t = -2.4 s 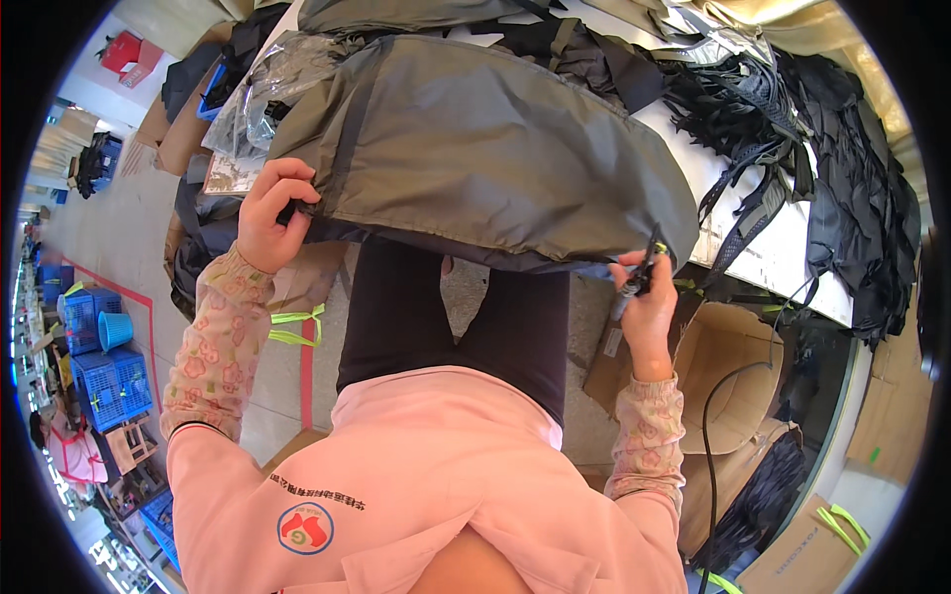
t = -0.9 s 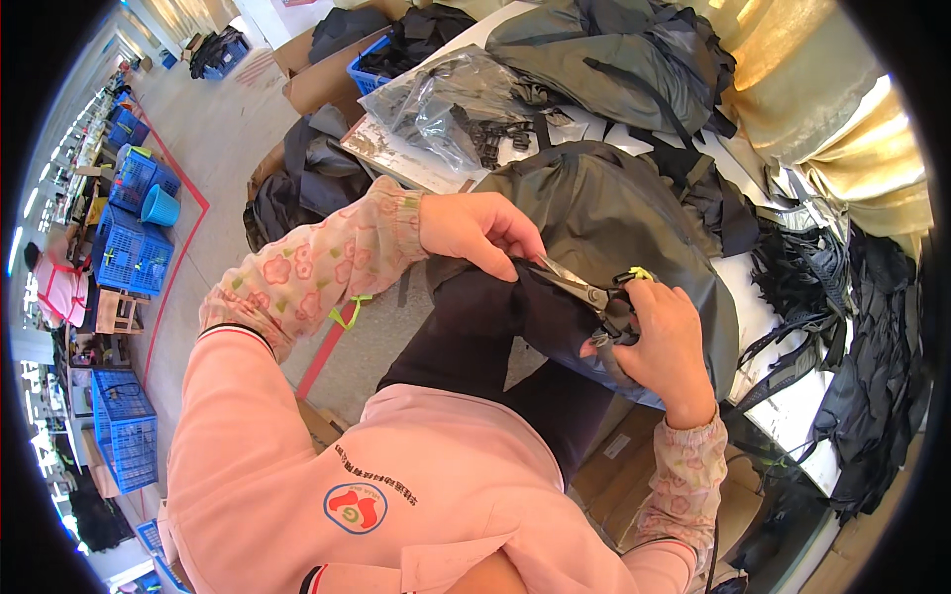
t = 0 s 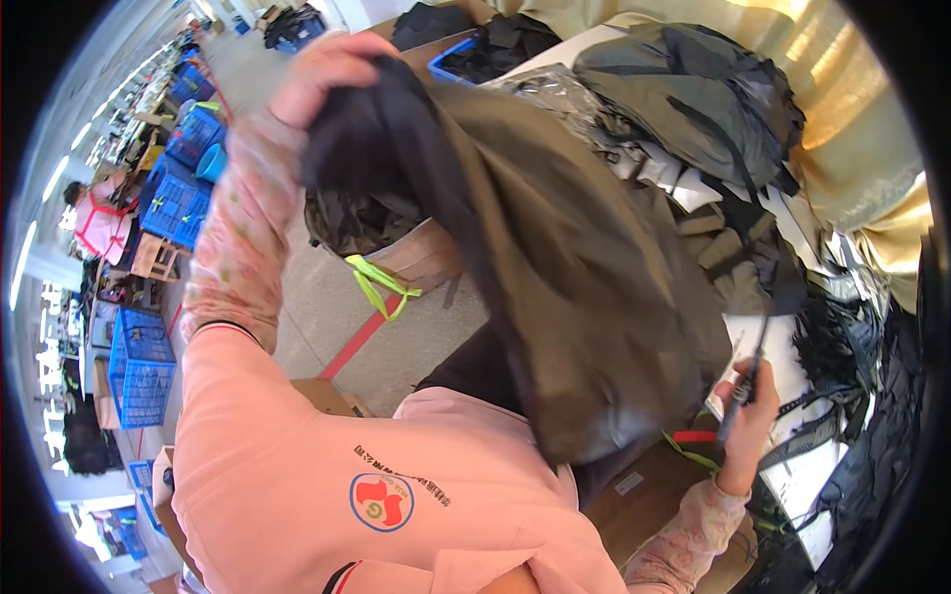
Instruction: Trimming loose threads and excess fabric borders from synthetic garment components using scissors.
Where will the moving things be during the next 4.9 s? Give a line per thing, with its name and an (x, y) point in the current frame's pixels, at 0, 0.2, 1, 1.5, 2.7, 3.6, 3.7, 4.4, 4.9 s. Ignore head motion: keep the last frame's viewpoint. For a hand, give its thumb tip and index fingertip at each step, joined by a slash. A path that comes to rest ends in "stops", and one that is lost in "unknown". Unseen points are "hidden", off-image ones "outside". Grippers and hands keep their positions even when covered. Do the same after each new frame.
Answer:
black-handled scissors: (747, 379) (759, 382) (725, 383) (731, 374) (798, 511) (681, 416) (656, 415) (643, 460) (645, 444)
olive and black fabric piece: (557, 252) (425, 184) (397, 189) stops
olive and black fabric piece: (743, 255) (743, 255) (737, 256) (630, 338) (625, 367) (613, 392) (603, 400) (582, 386) (585, 380)
left hand: (359, 77)/(388, 61) (230, 23)/(234, 12) (684, 227)/(682, 206) (561, 292)/(576, 301) (409, 219)/(446, 209) (570, 339)/(593, 346) (555, 322)/(586, 327) (555, 312)/(559, 305) (545, 251)/(553, 254)
right hand: (717, 379)/(742, 372) (733, 379)/(748, 377) (702, 380)/(714, 382) (705, 373)/(721, 370) (782, 485)/(787, 489) (675, 423)/(693, 418) (648, 430)/(666, 423) (635, 452)/(651, 451) (628, 444)/(643, 442)

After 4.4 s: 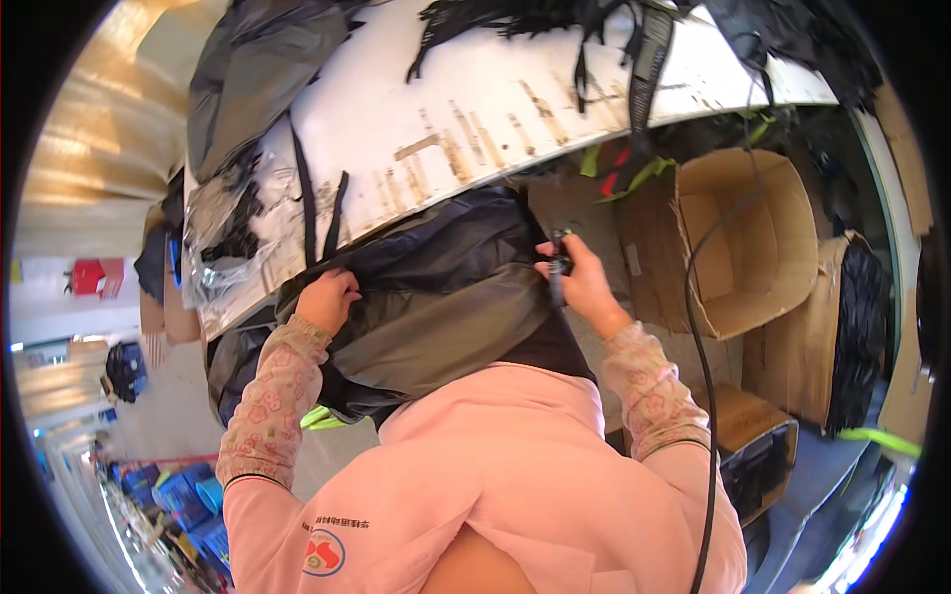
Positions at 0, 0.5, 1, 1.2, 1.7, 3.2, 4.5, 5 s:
black-handled scissors: (557, 260) (532, 254) (567, 226) (558, 226) (415, 263) (491, 248) (526, 267) (558, 235)
olive and black fabric piece: (423, 304) (388, 315) (407, 312) (405, 311) (363, 338) (417, 330) (421, 340) (418, 313)
left hand: (357, 296)/(353, 290) (265, 308)/(269, 302) (304, 319)/(302, 304) (323, 331)/(314, 308) (338, 318)/(336, 295) (419, 291)/(415, 263) (462, 298)/(459, 288) (421, 265)/(419, 255)
right hand: (541, 267)/(551, 247) (522, 274)/(528, 255) (554, 251)/(562, 234) (551, 251)/(559, 230) (438, 298)/(437, 241) (498, 284)/(501, 260) (564, 274)/(557, 249) (555, 253)/(550, 230)

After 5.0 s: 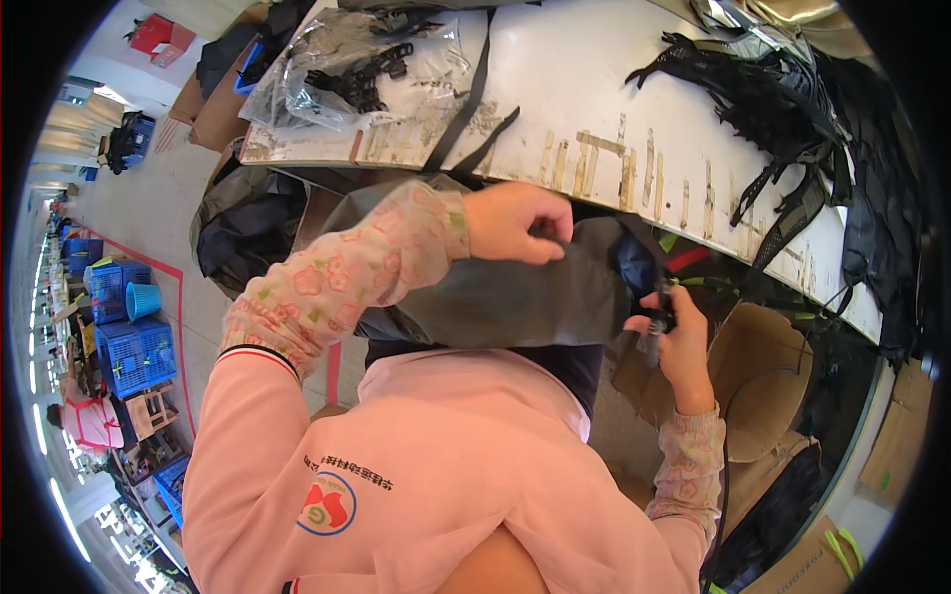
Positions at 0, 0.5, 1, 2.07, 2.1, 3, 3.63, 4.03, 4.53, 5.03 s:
black-handled scissors: (658, 309) (678, 258) (715, 170) (663, 243) (663, 243) (649, 269) (623, 295) (621, 300) stops
olive and black fabric piece: (505, 290) (530, 112) (508, 112) (481, 164) (481, 165) (514, 170) (526, 192) stops
left hand: (554, 257)/(555, 245) outside (346, 186)/(326, 177) (300, 192)/(312, 171) (300, 193)/(310, 172) (568, 268)/(576, 255) (556, 281)/(557, 274) (559, 284)/(559, 278) (558, 285)/(554, 278) (554, 289)/(551, 283)
right hand: (644, 320)/(656, 301) (639, 265)/(661, 258) (679, 172)/(699, 166) (630, 255)/(648, 246) (630, 258)/(648, 249) (600, 286)/(619, 283) (633, 323)/(653, 299) (635, 329)/(654, 308) (638, 333)/(659, 318) (643, 332)/(653, 315)

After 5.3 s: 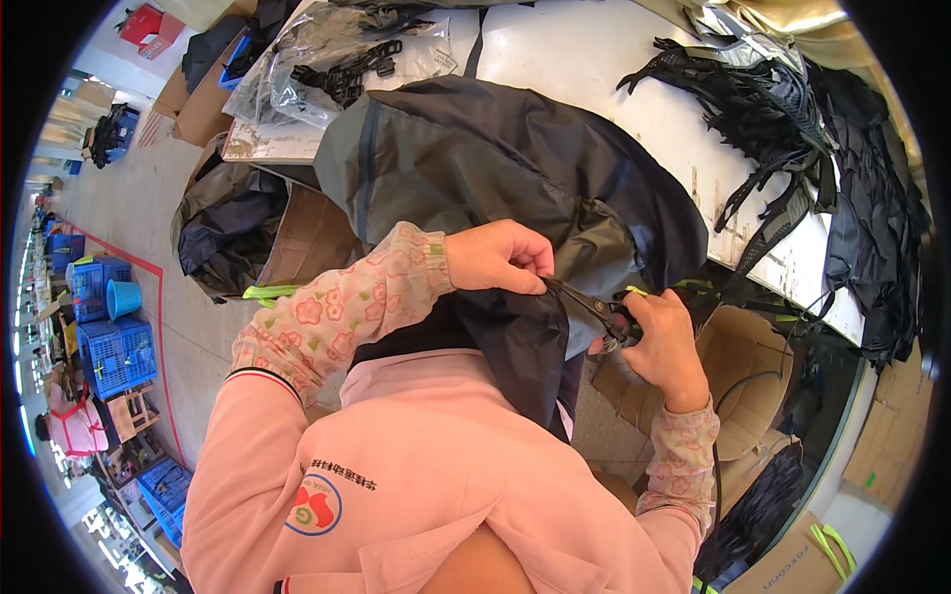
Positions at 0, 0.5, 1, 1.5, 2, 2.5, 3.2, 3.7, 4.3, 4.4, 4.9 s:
black-handled scissors: (603, 310) (606, 313) (694, 281) (676, 182) (685, 180) (687, 195) (677, 188) (681, 215) (677, 206) (682, 204) (715, 139)
olive and black fabric piece: (513, 196) (512, 197) (380, 247) (220, 238) stops
pile of olive and black fabric pieces: outside outside outside outside outside outside outside outside outside outside (378, 75)
left hand: (541, 294)/(537, 288) (540, 296)/(538, 291) (256, 204)/(258, 198) (207, 108)/(198, 88) (451, 8)/outside outside unknown
right hand: (624, 341)/(638, 325) (628, 338)/(638, 325) (656, 294)/(680, 288) (652, 175)/(659, 184) (664, 169)/(659, 180) (653, 183)/(652, 194) (651, 180)/(651, 189) (642, 203)/(650, 206) (644, 200)/(648, 199) (653, 195)/(653, 196) (673, 119)/(695, 112)

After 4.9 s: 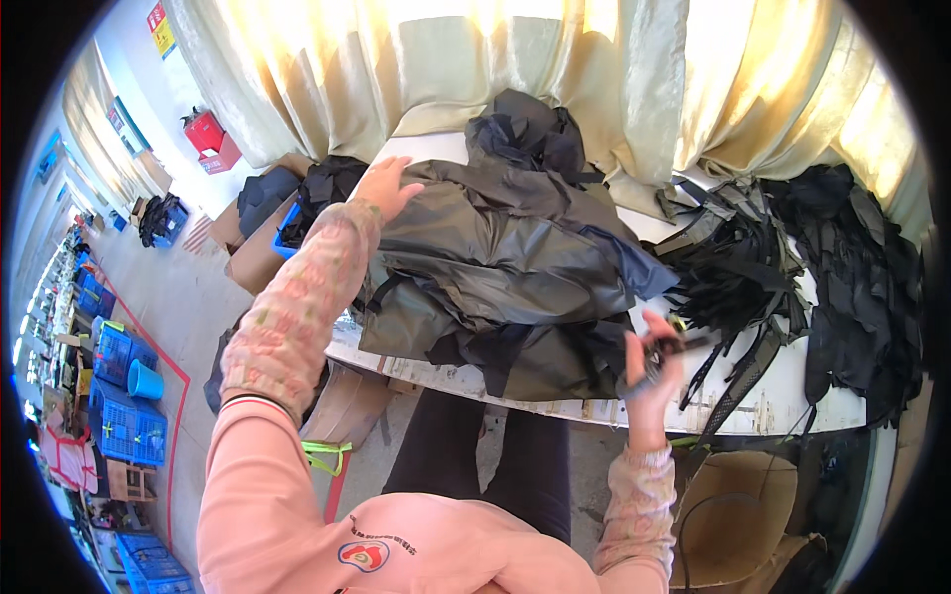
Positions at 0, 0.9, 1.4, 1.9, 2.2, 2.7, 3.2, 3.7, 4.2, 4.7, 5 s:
black-handled scissors: (664, 349) (770, 488) (647, 519) (647, 494) (644, 486) (485, 490) (477, 488) (500, 491) (634, 516) (650, 437) (610, 483)
olive and black fabric piece: (498, 282) (493, 451) (509, 489) (493, 482) (490, 479) (450, 484) (444, 484) (446, 487) (453, 491) (480, 449) (483, 451)
left hand: (422, 188)/(414, 167) (306, 424)/(277, 402) (423, 509)/(435, 489) (411, 496)/(406, 478) (409, 492)/(405, 477) (417, 491)/(415, 480) (425, 492)/(419, 482) (422, 491)/(417, 481) (384, 455)/(376, 445) (426, 375)/(420, 361) (419, 432)/(418, 416)
right hand: (631, 340)/(647, 331) (710, 496)/(736, 482) (620, 530)/(634, 525) (630, 506)/(643, 501) (627, 495)/(643, 485) (490, 518)/(510, 487) (482, 514)/(505, 488) (498, 506)/(518, 485) (610, 552)/(628, 527) (639, 440)/(650, 433) (597, 494)/(601, 477)

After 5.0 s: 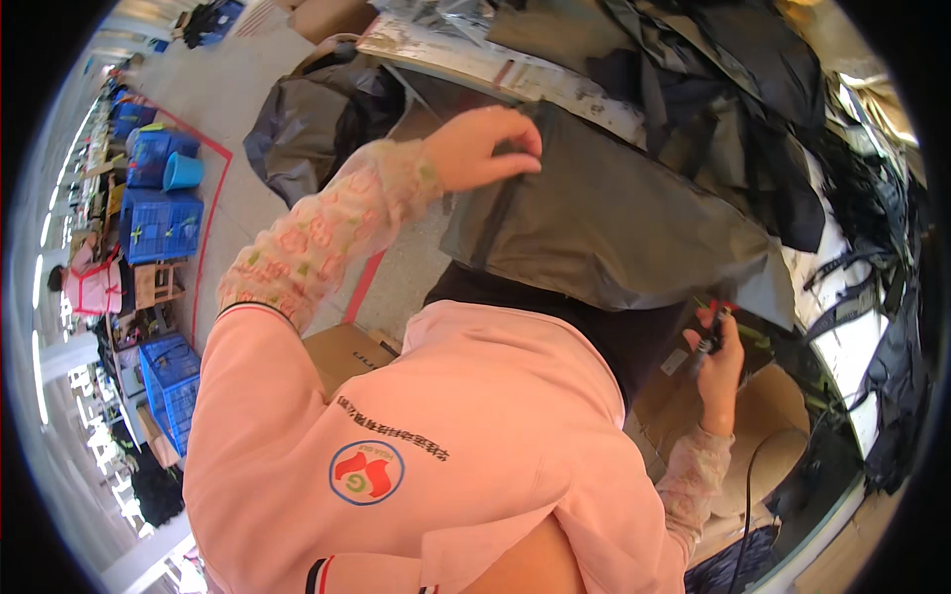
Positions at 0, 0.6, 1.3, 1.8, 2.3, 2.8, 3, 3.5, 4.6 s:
black-handled scissors: (713, 330) (697, 308) (692, 308) (698, 328) (728, 311) (689, 294) (676, 296) (714, 314) (849, 433)
olive and black fabric piece: (609, 223) (629, 228) (658, 248) (639, 258) (287, 93) stops
olive and black fabric piece: (736, 126) (736, 126) (736, 126) (736, 126) (736, 126) (736, 126) (736, 126) (750, 104) (710, 254)
left hand: (531, 172)/(532, 152) (618, 282)/(631, 278) (600, 244)/(611, 234) (589, 247)/(602, 234) (184, 64)/(178, 64) (526, 26)/(520, 9) (634, 16)/outside (725, 6)/outside (573, 356)/(602, 322)
right hand: (694, 338)/(707, 318) (671, 304)/(685, 298) (665, 298)/(687, 293) (653, 336)/(671, 330) (689, 310)/(707, 307) (655, 293)/(673, 289) (644, 297)/(662, 291) (681, 309)/(698, 308) (832, 388)/(843, 404)

